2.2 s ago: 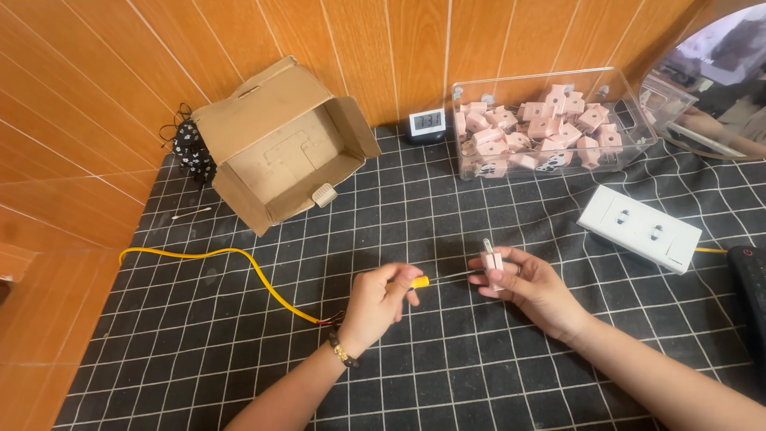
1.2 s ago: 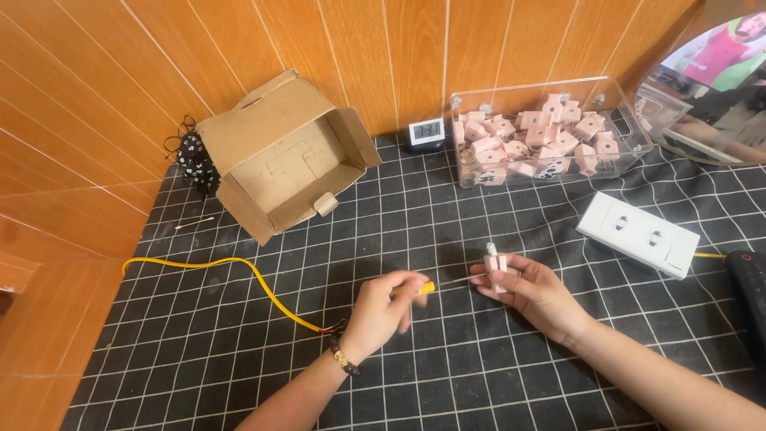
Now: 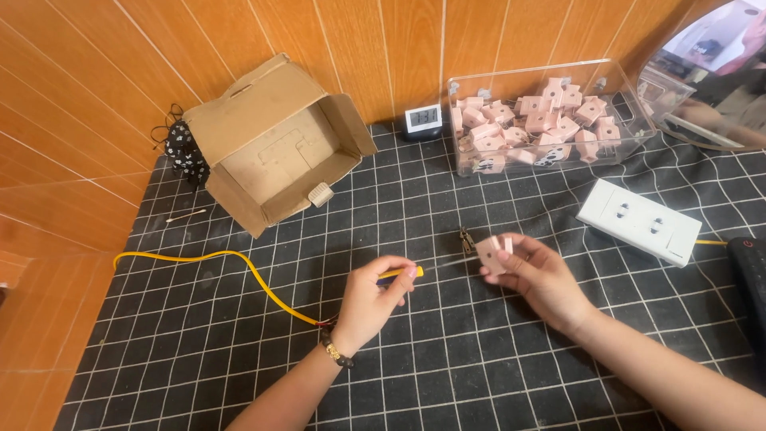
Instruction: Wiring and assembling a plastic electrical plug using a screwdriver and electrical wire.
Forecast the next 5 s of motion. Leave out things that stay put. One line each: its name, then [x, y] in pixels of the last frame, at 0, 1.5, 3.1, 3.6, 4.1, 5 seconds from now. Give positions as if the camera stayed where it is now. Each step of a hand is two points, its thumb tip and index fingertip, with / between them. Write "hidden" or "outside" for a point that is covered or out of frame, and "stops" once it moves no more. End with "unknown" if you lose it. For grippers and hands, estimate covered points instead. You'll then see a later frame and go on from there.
yellow-handled screwdriver: [419, 272] [409, 269] [412, 262] [413, 263] [417, 262] [406, 256]
pink plug casing half: [490, 255] [497, 199] stops
pink plug casing half: [507, 247] [517, 173] [523, 181] stops
left hand: [415, 270]/[417, 266] [405, 268]/[407, 265] [406, 265]/[411, 261] [409, 259]/[411, 255] [411, 263]/[416, 261] [398, 254]/[403, 254]
right hand: [502, 252]/[498, 237] [512, 188]/[516, 167] unknown

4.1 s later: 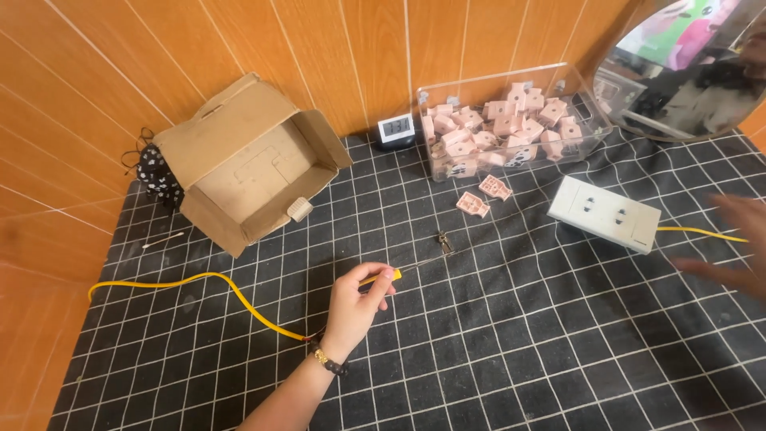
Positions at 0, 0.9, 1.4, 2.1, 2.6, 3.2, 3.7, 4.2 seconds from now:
yellow-handled screwdriver: [396, 274] [386, 269] [385, 269] [382, 267] [381, 266] [391, 273] [395, 277] [399, 281]
metal plug prong: [446, 244] hidden hidden [437, 239] [442, 238] [475, 243] [475, 246] [468, 252]
left hand: [390, 276]/[396, 273] [378, 267]/[383, 267] [377, 267]/[382, 266] [371, 268]/[382, 268] [372, 269]/[380, 263] [390, 284]/[387, 263] [394, 288]/[394, 270] [397, 290]/[398, 274]
right hand: [683, 269]/[715, 198] [453, 239]/[438, 241] [453, 244]/[441, 236] [455, 255]/[435, 247] [458, 240]/[442, 237] [479, 232]/[480, 237] [471, 241]/[471, 246] [470, 243]/[464, 251]

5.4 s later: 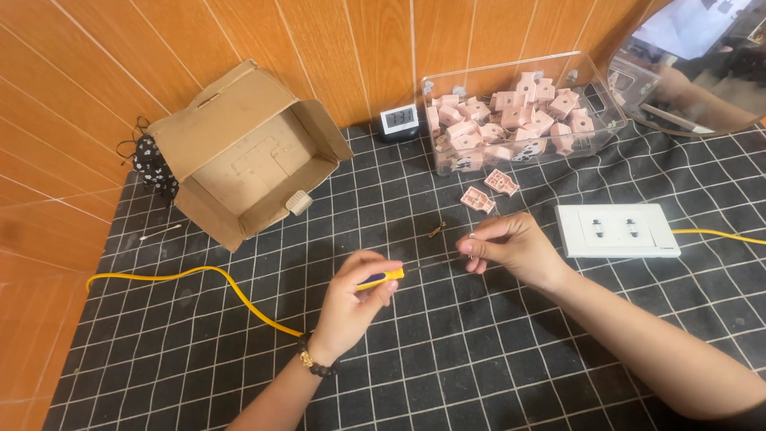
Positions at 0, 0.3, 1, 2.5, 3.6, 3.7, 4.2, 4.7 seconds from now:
yellow-handled screwdriver: [399, 273] [399, 275] [399, 276] [384, 264] [391, 267] [391, 268] [393, 272] [401, 272]
metal plug prong: [437, 230] [437, 230] [437, 230] hidden [460, 238] [461, 238] [464, 241] [456, 256]
left hand: [393, 285]/[400, 266] [395, 282]/[398, 259] [386, 270]/[397, 272] [374, 256]/[384, 259] [392, 276]/[392, 261] [392, 276]/[394, 262] [390, 280]/[395, 267] [398, 282]/[402, 264]
right hand: [465, 249]/[461, 249] [463, 252]/[460, 254] [463, 252]/[460, 254] [451, 251]/[447, 226] [471, 239]/[459, 233] [472, 241]/[458, 234] [471, 243]/[457, 237] [465, 252]/[452, 246]

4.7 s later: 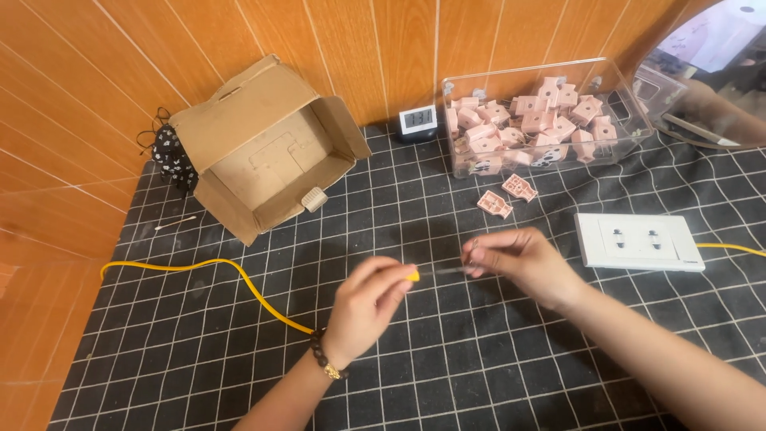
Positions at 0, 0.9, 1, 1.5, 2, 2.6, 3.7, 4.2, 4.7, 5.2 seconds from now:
yellow-handled screwdriver: [413, 275] [404, 273] [405, 270] [409, 271] [408, 271] [406, 274] [410, 282] [405, 279] [405, 277] [367, 241]
metal plug prong: [468, 261] [476, 248] [475, 248] [477, 246] [478, 244] [478, 245] [479, 245] [474, 252] stops
left hand: [409, 285]/[414, 267] [402, 284]/[411, 280] [402, 282]/[409, 275] [401, 285]/[409, 261] [404, 279]/[403, 256] [410, 288]/[407, 269] [400, 284]/[407, 271] [392, 274]/[404, 272] [403, 287]/[403, 263] [359, 239]/[365, 231]

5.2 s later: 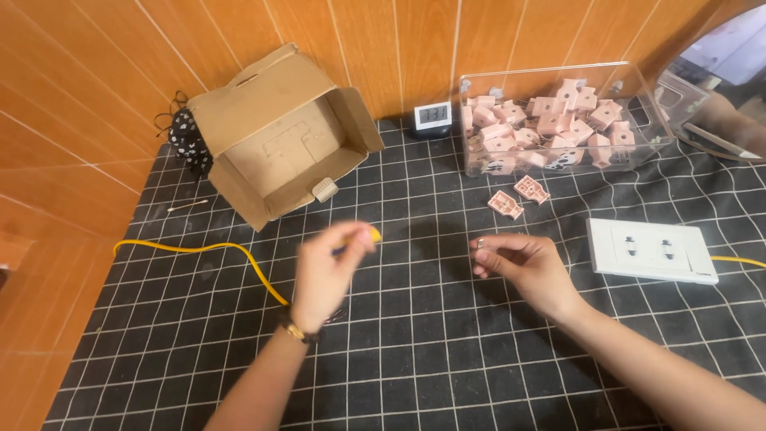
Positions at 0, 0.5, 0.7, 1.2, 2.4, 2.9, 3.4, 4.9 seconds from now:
yellow-handled screwdriver: [375, 236] [342, 235] stops
yellow electrical cable: [236, 245] [236, 245] [236, 245] [236, 273] hidden hidden [56, 302] [258, 298]
left hand: [367, 234]/[373, 226] [334, 258]/[333, 245] [313, 326]/[314, 309] [327, 311]/[321, 312] [123, 330]/[129, 311] unknown

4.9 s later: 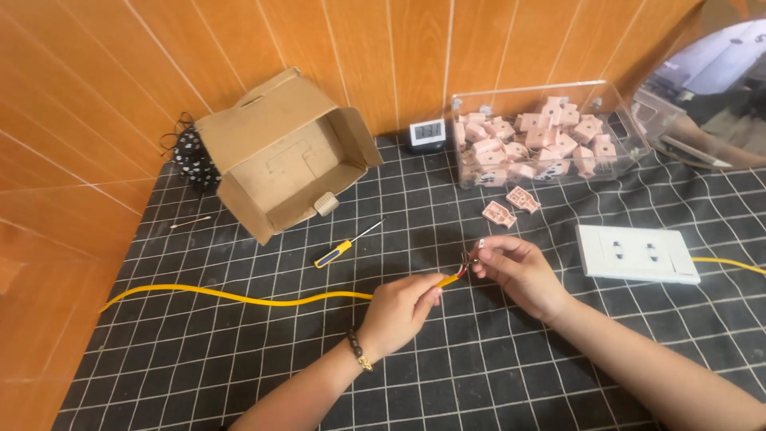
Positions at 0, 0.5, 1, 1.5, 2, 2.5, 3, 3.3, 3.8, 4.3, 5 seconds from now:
yellow-handled screwdriver: [346, 245] [346, 245] [346, 245] [346, 245] [346, 245] [346, 245] [352, 244] [407, 250] [417, 269] [417, 270] [415, 275]
left hand: [434, 294]/[445, 278] [441, 294]/[453, 281] [437, 295]/[450, 281] [440, 299]/[452, 286] [434, 295]/[447, 280] [441, 300]/[452, 288] [343, 255]/[351, 227] [404, 261]/[396, 246] [410, 270]/[416, 262] [412, 276]/[420, 260] [402, 266]/[405, 268]
right hand: [487, 257]/[478, 246] [487, 261]/[477, 251] [486, 264]/[476, 256] [486, 265]/[474, 259] [489, 268]/[479, 261] [485, 263]/[477, 263] [479, 254]/[474, 250] [483, 252]/[478, 247] [482, 255]/[478, 250] [478, 258]/[476, 252] [473, 262]/[469, 258]

